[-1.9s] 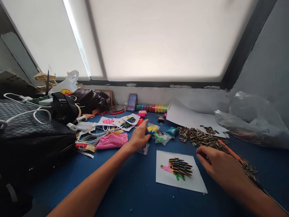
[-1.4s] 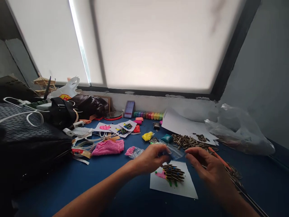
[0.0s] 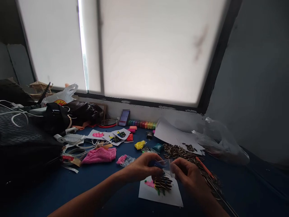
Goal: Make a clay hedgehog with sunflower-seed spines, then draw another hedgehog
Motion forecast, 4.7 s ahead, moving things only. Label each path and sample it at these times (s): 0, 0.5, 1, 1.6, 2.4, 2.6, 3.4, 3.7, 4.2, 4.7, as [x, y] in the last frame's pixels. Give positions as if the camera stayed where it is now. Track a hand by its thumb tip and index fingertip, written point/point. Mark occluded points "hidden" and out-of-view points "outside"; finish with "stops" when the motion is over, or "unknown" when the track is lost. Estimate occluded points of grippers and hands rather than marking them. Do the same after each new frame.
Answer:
small zip bag of blue clay: [163, 165] [162, 163] [160, 168] [162, 169] [161, 167] [162, 165] [161, 161] [160, 159] stops
left hand: [164, 173]/[166, 167] [164, 161]/[162, 162] [166, 166]/[164, 164] [164, 164]/[165, 163] [165, 171]/[166, 164] [165, 169]/[166, 163] [162, 162]/[162, 159] [161, 159]/[160, 156] [159, 157]/[158, 155] [159, 157]/[158, 156]
right hand: [168, 164]/[172, 172] [168, 165]/[165, 168] [164, 171]/[160, 172] [164, 172]/[160, 172] [165, 171]/[161, 171] [166, 168]/[165, 172] [174, 159]/[170, 156] [173, 160]/[170, 159] stops

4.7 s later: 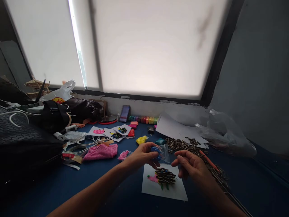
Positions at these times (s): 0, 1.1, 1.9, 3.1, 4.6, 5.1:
small zip bag of blue clay: [161, 153] [157, 155] [154, 154] [151, 155] [154, 158] [164, 156]
left hand: [162, 153]/[161, 151] [164, 155]/[157, 150] [159, 153]/[157, 151] [159, 149]/[154, 151] [162, 152]/[159, 155] [166, 158]/[166, 155]
right hand: [176, 153]/[173, 155] [174, 156]/[176, 167] [171, 158]/[173, 166] [171, 169]/[170, 173] [169, 162]/[169, 171] [172, 159]/[175, 171]

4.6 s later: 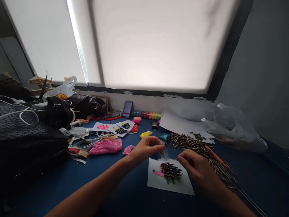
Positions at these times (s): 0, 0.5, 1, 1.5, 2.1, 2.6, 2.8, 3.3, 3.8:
small zip bag of blue clay: [161, 154] [171, 151] [185, 143] [190, 149] [183, 148] stops
paper with clay and seed hedgehog: [169, 174] [169, 174] [169, 174] [169, 174] [169, 174] [169, 174] [169, 178] [169, 178] [173, 166]
left hand: [168, 148]/[165, 150] [173, 154]/[172, 151] [155, 145]/[157, 145] [150, 157]/[151, 156] [149, 155]/[151, 157] [149, 154]/[151, 157] [149, 154]/[151, 157] [149, 155]/[151, 157] [152, 143]/[154, 146]
right hand: [175, 157]/[176, 166] [179, 155]/[182, 167] [192, 146]/[190, 156] [196, 151]/[203, 165] [184, 160]/[181, 161] [181, 159]/[181, 165] [179, 161]/[181, 167] [177, 163]/[179, 171] [182, 157]/[182, 163]

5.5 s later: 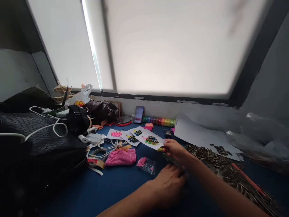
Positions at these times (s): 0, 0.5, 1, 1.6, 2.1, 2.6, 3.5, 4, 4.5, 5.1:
small zip bag of blue clay: [205, 168] [205, 168] [205, 168] [205, 168] [205, 172] [199, 175] [212, 171] stops
left hand: [188, 191]/[188, 180] [190, 190]/[194, 187] [189, 192]/[189, 178] [188, 194]/[191, 180] [186, 184]/[182, 166] [185, 183]/[184, 165] [183, 185]/[190, 169] stops

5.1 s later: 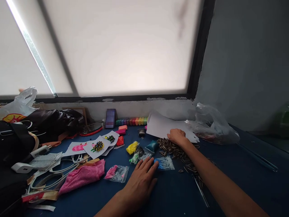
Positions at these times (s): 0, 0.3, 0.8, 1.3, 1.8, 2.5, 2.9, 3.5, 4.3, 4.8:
small blank white paper: hidden [182, 133] [179, 138] [159, 160] [152, 205] [159, 198] [159, 199] [161, 189] stops
left hand: [154, 179]/[159, 162] [154, 179]/[159, 162] [160, 182]/[169, 166] [156, 157]/[162, 168] [149, 190]/[149, 193] [146, 179]/[152, 171] [144, 179]/[147, 178] [169, 208]/[168, 179] [164, 200]/[163, 173] [165, 205]/[164, 173]
right hand: [168, 137]/[170, 133] [167, 134]/[169, 130] [184, 130]/[184, 134] [164, 182]/[155, 179] [169, 169]/[168, 169] [169, 177]/[167, 184] [171, 179]/[168, 183] [173, 169]/[169, 167] [172, 180]/[164, 176] [175, 181]/[164, 175]

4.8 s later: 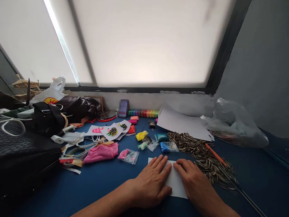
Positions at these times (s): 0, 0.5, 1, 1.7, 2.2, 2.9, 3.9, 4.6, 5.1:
small blank white paper: [171, 178] [171, 178] [171, 178] [171, 178] [171, 178] [169, 177] [165, 174] [163, 175] [163, 175]
black pen: [212, 187] [212, 187] [212, 187] [194, 176] [174, 166] [172, 162] [168, 166] [165, 156] [163, 161]
left hand: [172, 191]/[173, 164] [169, 194]/[171, 162] [174, 195]/[167, 158] [159, 171]/[161, 157] [152, 178]/[158, 167] [158, 188]/[162, 160] [149, 160]/[151, 159] [148, 162]/[152, 154] [149, 171]/[150, 165]
right hand: [183, 173]/[172, 166] [185, 174]/[172, 167] [199, 164]/[202, 172] [187, 168]/[195, 173] [171, 158]/[174, 165] [169, 152]/[167, 164] [165, 154]/[168, 170] [156, 158]/[160, 162] [156, 162]/[159, 170]

